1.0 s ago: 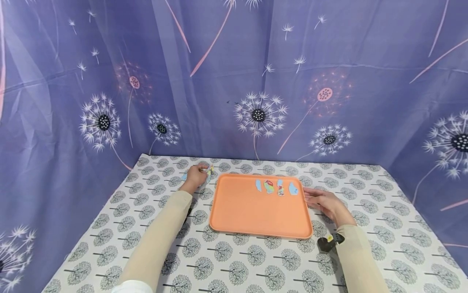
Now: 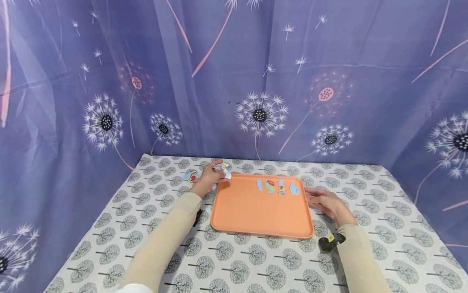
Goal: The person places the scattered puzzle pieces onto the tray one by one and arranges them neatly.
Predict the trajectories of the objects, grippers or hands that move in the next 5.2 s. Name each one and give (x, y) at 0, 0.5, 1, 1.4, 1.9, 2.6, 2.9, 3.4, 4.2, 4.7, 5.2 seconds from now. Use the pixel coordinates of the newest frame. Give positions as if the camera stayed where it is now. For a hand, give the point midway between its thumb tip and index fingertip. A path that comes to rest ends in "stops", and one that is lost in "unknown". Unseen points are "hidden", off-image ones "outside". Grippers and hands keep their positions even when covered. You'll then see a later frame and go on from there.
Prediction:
blue puzzle piece with yellow top: (227, 171) (237, 173) (248, 182) (249, 185) stops
left hand: (226, 168) (237, 170) (248, 179) (250, 184) (249, 185) (248, 185) (245, 179) (227, 172) (187, 172) (188, 176) (190, 174)

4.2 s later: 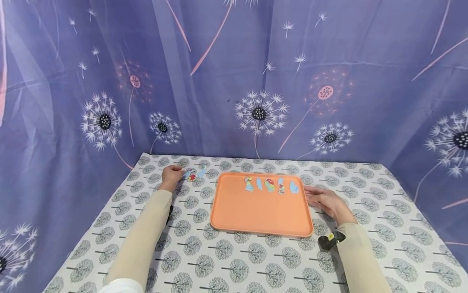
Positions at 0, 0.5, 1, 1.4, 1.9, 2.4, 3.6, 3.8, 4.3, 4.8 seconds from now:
blue puzzle piece with dark top: (187, 173) (187, 173) (189, 172) (190, 172) (190, 169) (192, 172) (194, 172) (194, 171) (197, 170) (199, 169)
left hand: (186, 171) (187, 175) (189, 174) (190, 173) (191, 170) (189, 172) (194, 174) (194, 173) (197, 171) (199, 166)

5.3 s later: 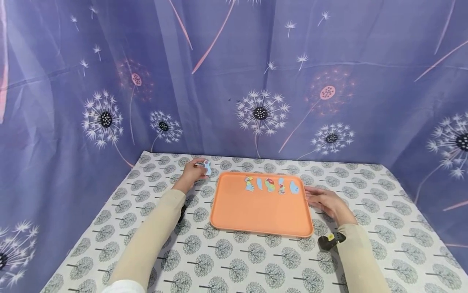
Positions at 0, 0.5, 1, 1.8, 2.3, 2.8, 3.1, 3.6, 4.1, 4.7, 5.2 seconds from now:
blue puzzle piece with dark top: (208, 168) (222, 172) (234, 180) stops
left hand: (208, 165) (223, 169) (235, 178) (236, 180) (236, 181) (235, 177) (224, 172) (198, 171) (193, 176) (196, 173) (201, 170)

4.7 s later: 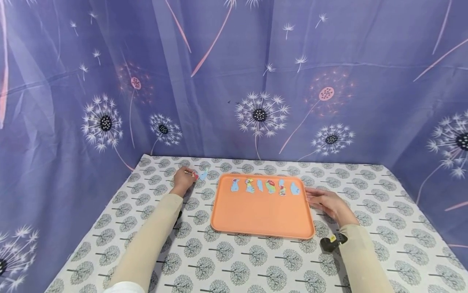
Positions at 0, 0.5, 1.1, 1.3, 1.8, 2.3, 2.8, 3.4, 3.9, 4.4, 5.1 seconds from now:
small red puzzle piece: (195, 176) (200, 174) (224, 170) (235, 171) (258, 176) (282, 188) (291, 196) (292, 202) stops
left hand: (196, 175) (201, 172) (225, 169) (236, 169) (260, 174) (284, 185) (292, 195) (294, 202) (294, 203) (288, 197) (239, 172)

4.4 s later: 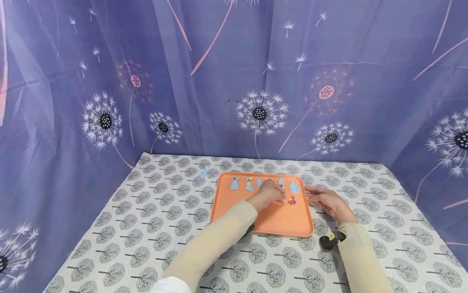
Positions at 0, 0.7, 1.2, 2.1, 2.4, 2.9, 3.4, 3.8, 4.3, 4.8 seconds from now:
long pale blue puzzle piece: (203, 173) (203, 173) (203, 173) (203, 173) (204, 172) (205, 171) (208, 169) (217, 166) (233, 171) (255, 183)
left hand: (288, 196) (238, 170) (207, 167) (204, 176) (205, 176) (205, 175) (207, 171) (217, 167) (233, 169) (255, 179)

